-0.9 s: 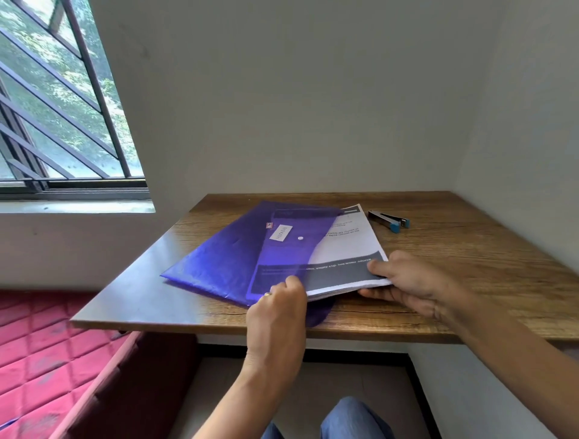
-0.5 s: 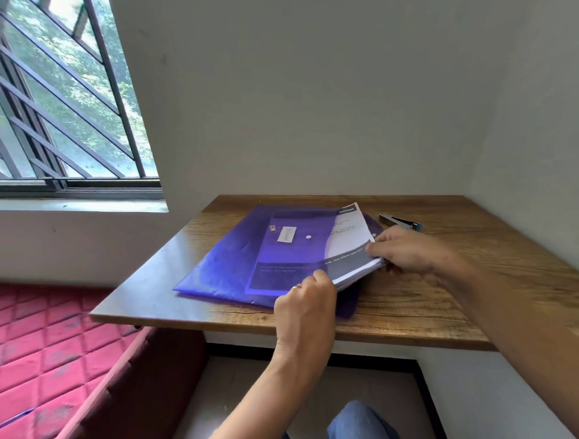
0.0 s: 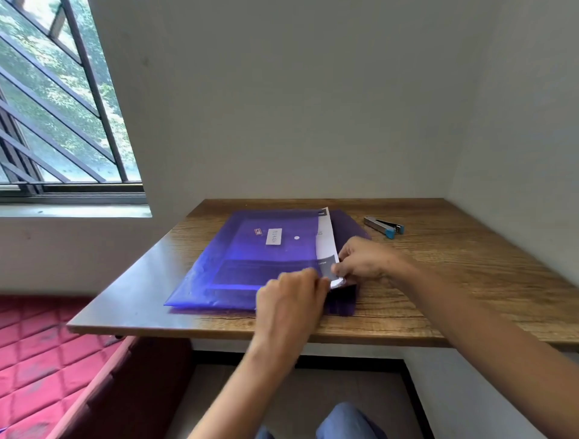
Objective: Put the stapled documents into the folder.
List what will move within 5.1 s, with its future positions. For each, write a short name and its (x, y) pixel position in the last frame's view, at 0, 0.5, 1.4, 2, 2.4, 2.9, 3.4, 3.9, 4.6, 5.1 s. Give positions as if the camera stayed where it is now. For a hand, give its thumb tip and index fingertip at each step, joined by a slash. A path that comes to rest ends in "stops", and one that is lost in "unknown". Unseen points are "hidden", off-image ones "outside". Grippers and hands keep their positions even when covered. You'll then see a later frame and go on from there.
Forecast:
purple plastic folder: (267, 258) (267, 256) (265, 257) (265, 256) (265, 257) (264, 259) (265, 259) (265, 259) (263, 240) (264, 236)
stapled white and grey documents: (282, 248) (279, 248) (268, 249) (262, 251) hidden hidden hidden hidden hidden hidden
left hand: (327, 285)/(305, 290) (304, 295)/(291, 257) (285, 285)/(275, 254) (290, 281)/(276, 254) (315, 274)/(302, 248) (288, 257)/(294, 255) (288, 254)/(276, 236) (288, 254)/(276, 238) (275, 248)/(262, 231) (272, 242)/(262, 226)
right hand: (334, 272)/(337, 279) (333, 274)/(334, 270) (326, 246)/(314, 249) (316, 241)/(311, 244) (332, 231)/(337, 212) (305, 241)/(298, 235) (307, 243)/(293, 237) (308, 242)/(294, 239) (296, 237)/(295, 225) (324, 213)/(329, 211)

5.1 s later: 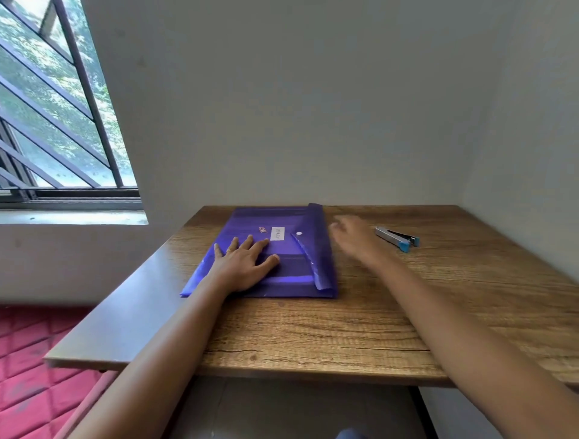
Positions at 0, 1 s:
blue and silver stapler: (396, 238) (363, 238)
right hand: (332, 225)/(337, 222) (371, 244)/(364, 230)

